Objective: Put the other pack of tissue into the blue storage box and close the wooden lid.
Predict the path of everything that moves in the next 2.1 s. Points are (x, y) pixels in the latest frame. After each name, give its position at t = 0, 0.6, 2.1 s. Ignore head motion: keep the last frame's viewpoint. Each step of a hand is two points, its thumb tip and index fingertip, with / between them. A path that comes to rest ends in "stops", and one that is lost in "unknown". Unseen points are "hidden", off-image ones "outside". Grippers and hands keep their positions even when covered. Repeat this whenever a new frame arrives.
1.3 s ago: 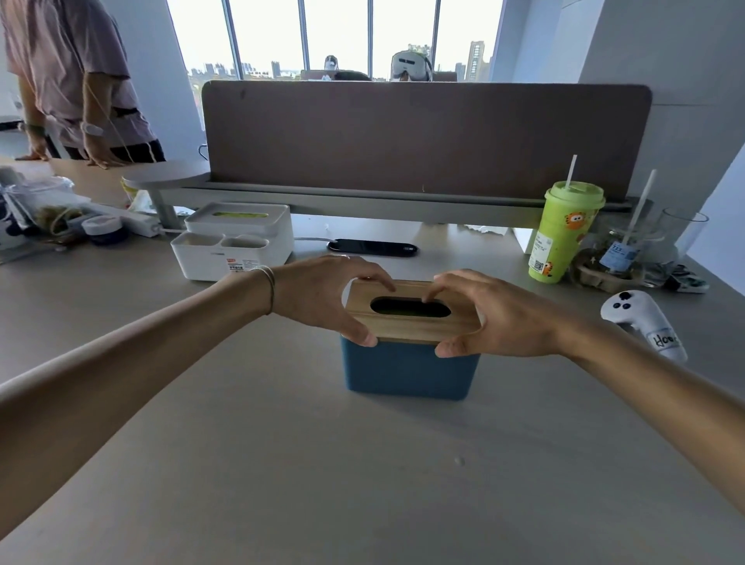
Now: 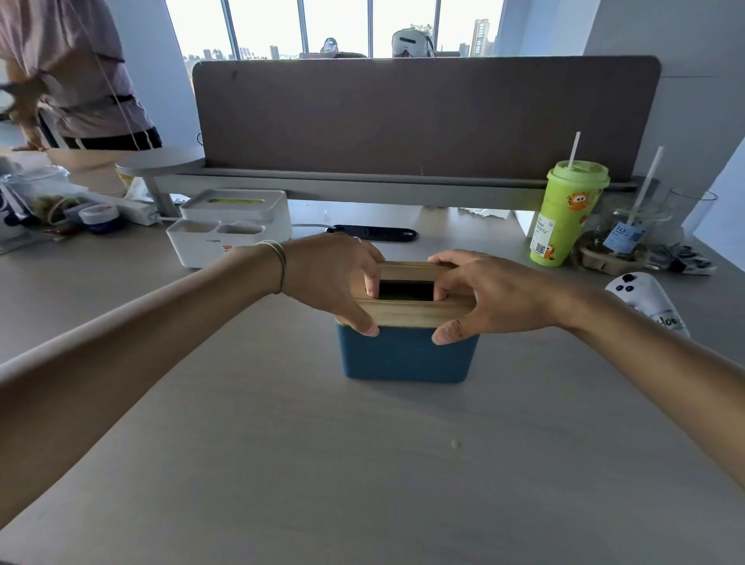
wooden lid with oval slot: (409, 295) (408, 297) (377, 270)
blue storage box: (406, 350) (406, 350) (385, 323)
left hand: (380, 329)/(375, 301) (380, 329)/(376, 300) (367, 292)/(363, 253)
right hand: (433, 339)/(435, 307) (434, 340)/(436, 307) (391, 287)/(414, 241)

